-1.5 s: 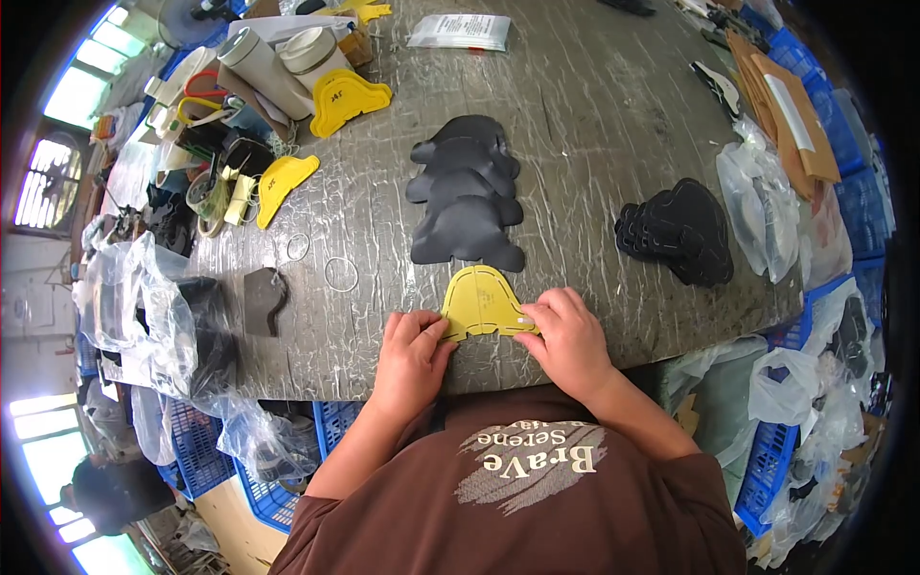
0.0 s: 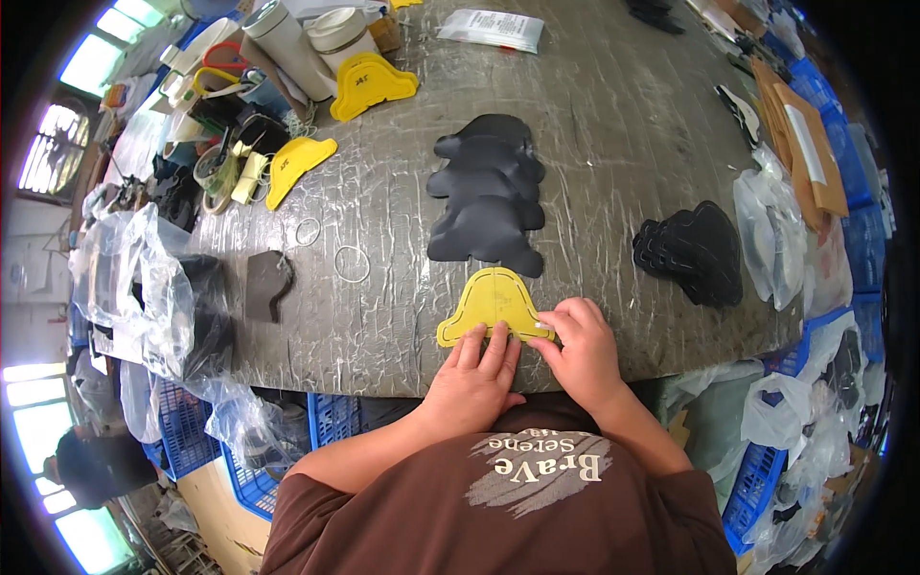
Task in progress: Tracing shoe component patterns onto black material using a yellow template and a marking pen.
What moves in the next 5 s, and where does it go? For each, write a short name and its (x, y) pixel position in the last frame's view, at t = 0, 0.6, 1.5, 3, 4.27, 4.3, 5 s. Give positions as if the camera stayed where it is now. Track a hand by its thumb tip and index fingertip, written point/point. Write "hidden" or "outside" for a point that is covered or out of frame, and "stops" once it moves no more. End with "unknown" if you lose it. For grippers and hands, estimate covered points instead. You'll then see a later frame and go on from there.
white marking pen: (543, 326) (549, 326) (553, 324) (562, 300) (496, 278) (496, 278) (511, 257)
right hand: (534, 344)/(542, 321) (540, 344)/(547, 319) (542, 343)/(549, 318) (547, 303)/(550, 294) (482, 284)/(491, 281) (483, 283)/(491, 280) (495, 262)/(502, 261)

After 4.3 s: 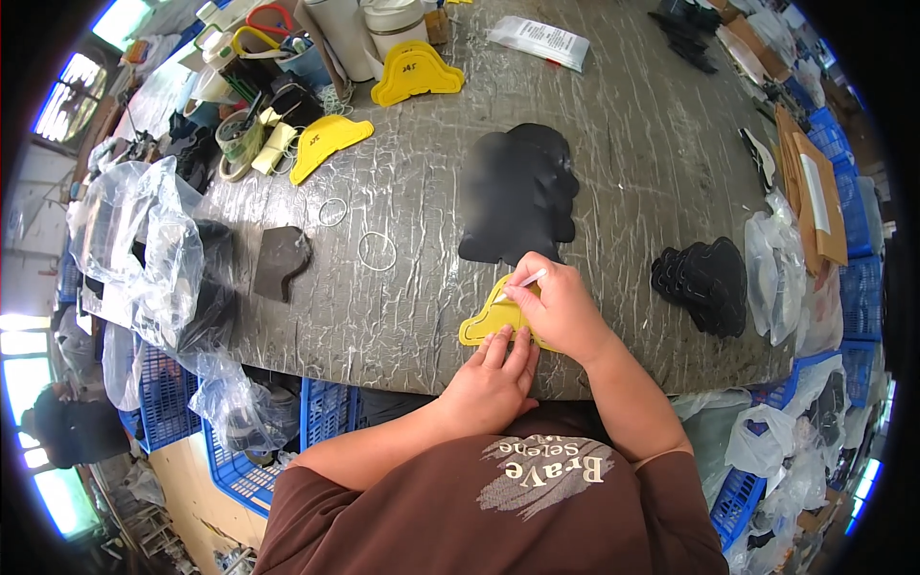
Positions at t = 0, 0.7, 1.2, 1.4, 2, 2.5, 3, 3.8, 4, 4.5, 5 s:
yellow slotted template: (497, 313) (510, 310) (512, 308) (512, 308) (514, 310) (513, 310) (513, 310) (513, 309) (517, 306) (524, 316) (533, 307)
white marking pen: (522, 285) (537, 266) (550, 264) (551, 266) (567, 276) (573, 302) (582, 338) (584, 362) (584, 358) (534, 354) (495, 340)
left hand: (528, 405)/(533, 346) (529, 404)/(531, 347) (526, 403)/(527, 347) (525, 403)/(525, 347) (524, 403)/(524, 347) (523, 404)/(524, 348) (521, 404)/(522, 348) (520, 401)/(524, 346) (519, 376)/(522, 339) (506, 316)/(509, 303) (512, 315)/(516, 300)
right hand: (508, 288)/(516, 286) (521, 269)/(528, 268) (536, 266)/(542, 266) (538, 266)/(542, 267) (553, 277)/(558, 277) (559, 303)/(564, 300) (570, 336)/(576, 337) (572, 361)/(583, 362) (573, 355)/(584, 356) (521, 359)/(529, 352) (485, 345)/(492, 341)

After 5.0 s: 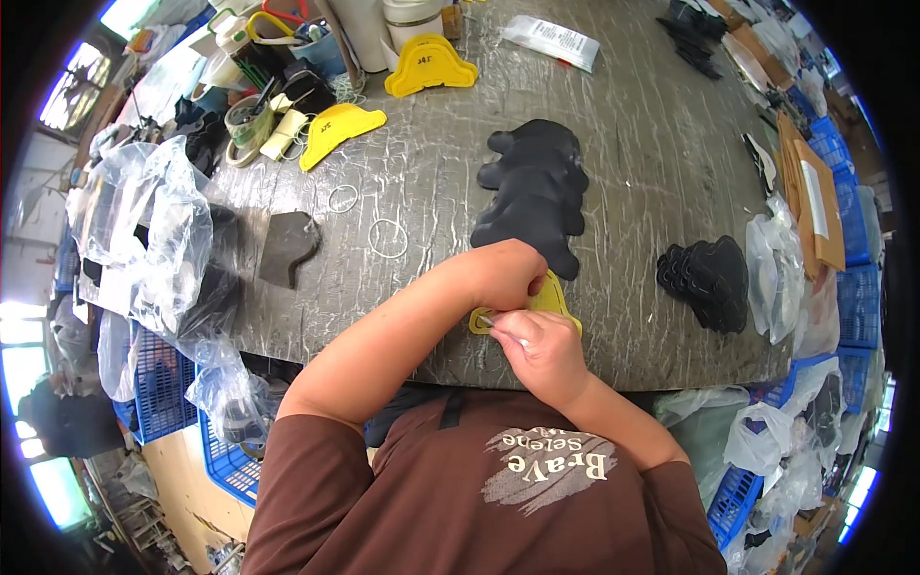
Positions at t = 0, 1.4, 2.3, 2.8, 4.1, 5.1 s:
yellow slotted template: (540, 300) (531, 306) (531, 307) (531, 309) (532, 307) (416, 267)
white marking pen: (505, 331) (555, 324) (571, 330) (592, 340) (584, 275) (759, 248)
left hand: (520, 307)/(523, 293) (517, 310)/(521, 295) (514, 309)/(518, 294) (512, 308)/(514, 294) (502, 324)/(520, 277) (390, 258)/(386, 241)
right hand: (494, 335)/(502, 330) (539, 325)/(546, 323) (556, 327)/(564, 329) (575, 337)/(582, 338) (591, 283)/(575, 273) (742, 264)/(745, 239)

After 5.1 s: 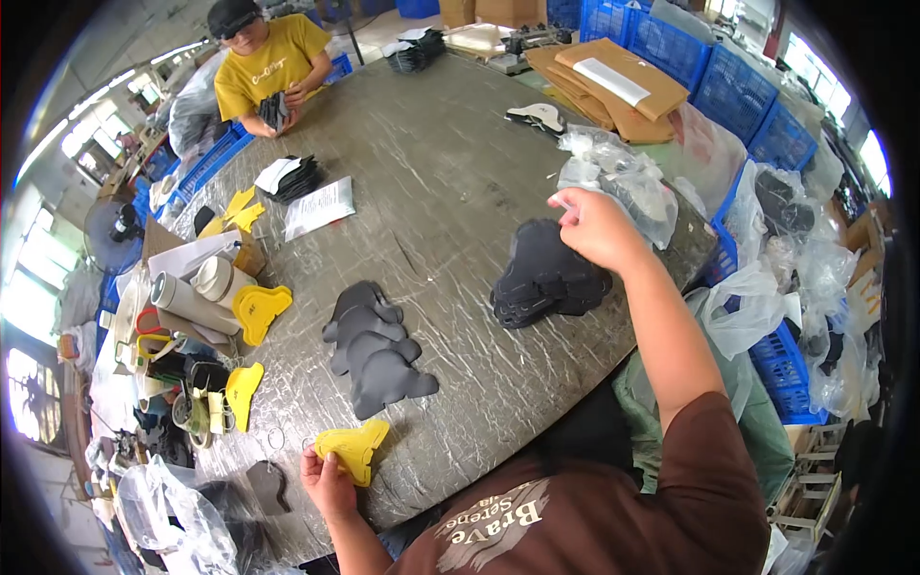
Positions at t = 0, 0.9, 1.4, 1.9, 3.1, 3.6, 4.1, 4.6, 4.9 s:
yellow slotted template: (352, 448) (331, 450) (422, 416) (422, 421) (421, 418) (422, 416) (424, 415) (414, 424) (414, 425)
white marking pen: (563, 204) (421, 422) (462, 409) (461, 415) (462, 409) (461, 407) (456, 396) (405, 426) (406, 425)
black shoe piece: (391, 382) (410, 430) hidden hidden hidden hidden hidden hidden hidden
left hand: (331, 455)/(320, 446) (315, 453)/(309, 437) (407, 445)/(383, 422) (419, 467)/(403, 452) (419, 460)/(407, 448) (463, 463)/(437, 436) (502, 471)/(454, 427) (506, 472)/(456, 433) (507, 472)/(458, 434)
right hand: (561, 234)/(548, 211) (440, 434)/(432, 412) (467, 432)/(458, 405) (467, 433)/(459, 411) (467, 428)/(458, 406) (467, 426)/(459, 405) (456, 409)/(452, 397) (401, 437)/(402, 432) (401, 435)/(403, 430)

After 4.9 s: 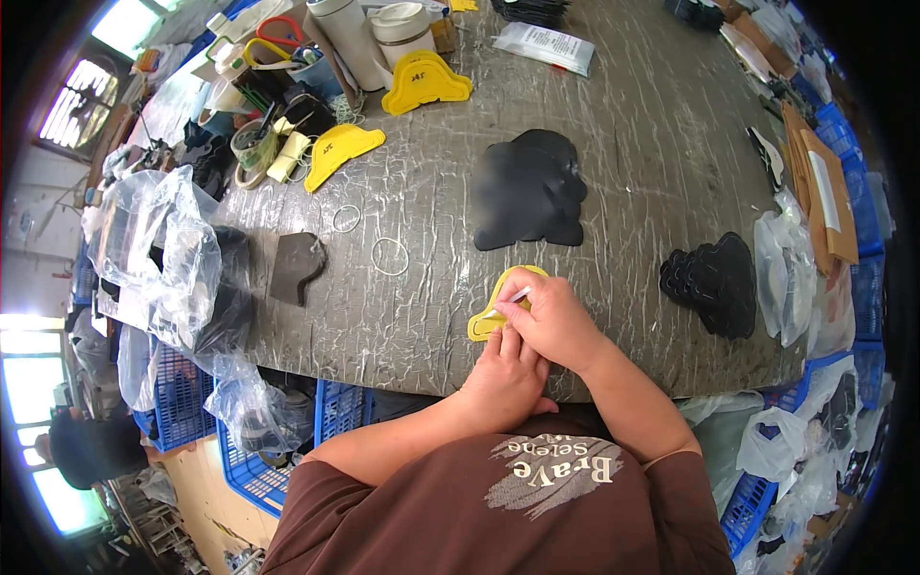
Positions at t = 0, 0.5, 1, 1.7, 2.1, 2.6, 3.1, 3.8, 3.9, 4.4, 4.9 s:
yellow slotted template: (500, 302) (507, 305) (516, 303) (522, 303) (522, 303) (522, 302) (520, 304) (519, 304) (520, 305) (520, 304) (528, 308)
white marking pen: (510, 300) (523, 275) (539, 256) (554, 253) (562, 258) (575, 274) (575, 287) (597, 325) (600, 328) (594, 350) (599, 340)
left hand: (546, 409)/(537, 343) (546, 408)/(544, 332) (546, 408)/(545, 335) (547, 407)/(544, 335) (547, 407)/(542, 336) (547, 408)/(542, 334) (545, 407)/(539, 335) (541, 407)/(538, 334) (541, 407)/(538, 334) (543, 406)/(539, 334) (516, 304)/(516, 294)
right hand: (498, 307)/(503, 304) (511, 280)/(520, 278) (522, 260)/(532, 260) (541, 255)/(550, 254) (549, 258)/(556, 258) (562, 275)/(571, 272) (564, 289)/(570, 288) (585, 323)/(591, 324) (588, 326)/(595, 326) (581, 346)/(591, 347) (584, 337)/(594, 340)

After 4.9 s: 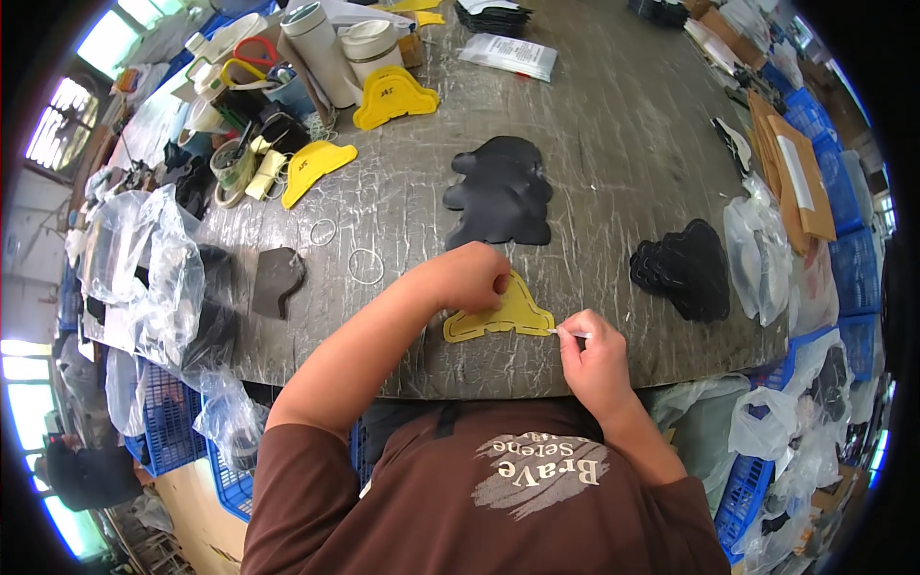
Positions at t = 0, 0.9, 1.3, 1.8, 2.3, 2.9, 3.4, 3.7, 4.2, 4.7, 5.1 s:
yellow slotted template: (503, 309) (517, 301) (506, 304) (501, 310) (502, 312) (498, 312) (504, 309) (505, 310) (506, 305) (514, 384) (515, 407)
white marking pen: (574, 333) (483, 336) (499, 329) (529, 314) (531, 319) (530, 317) (557, 322) (564, 324) (567, 328) (543, 261) (503, 262)
black shoe piece: hidden hidden hidden hidden hidden hidden hidden hidden hidden (504, 302) (487, 310)
left hand: (491, 306)/(490, 296) (497, 307)/(499, 294) (494, 307)/(496, 295) (493, 307)/(493, 298) (492, 307)/(491, 297) (492, 307)/(490, 298) (493, 308)/(489, 299) (492, 308)/(489, 297) (489, 319)/(494, 264) (488, 378)/(485, 359) (490, 408)/(486, 394)
right hand: (558, 332)/(569, 334) (467, 339)/(479, 338) (486, 332)/(496, 331) (514, 318)/(524, 316) (517, 321)/(529, 319) (517, 321)/(528, 319) (541, 322)/(551, 321) (552, 324)/(561, 324) (555, 328)/(566, 329) (551, 267)/(537, 261) (514, 283)/(507, 270)

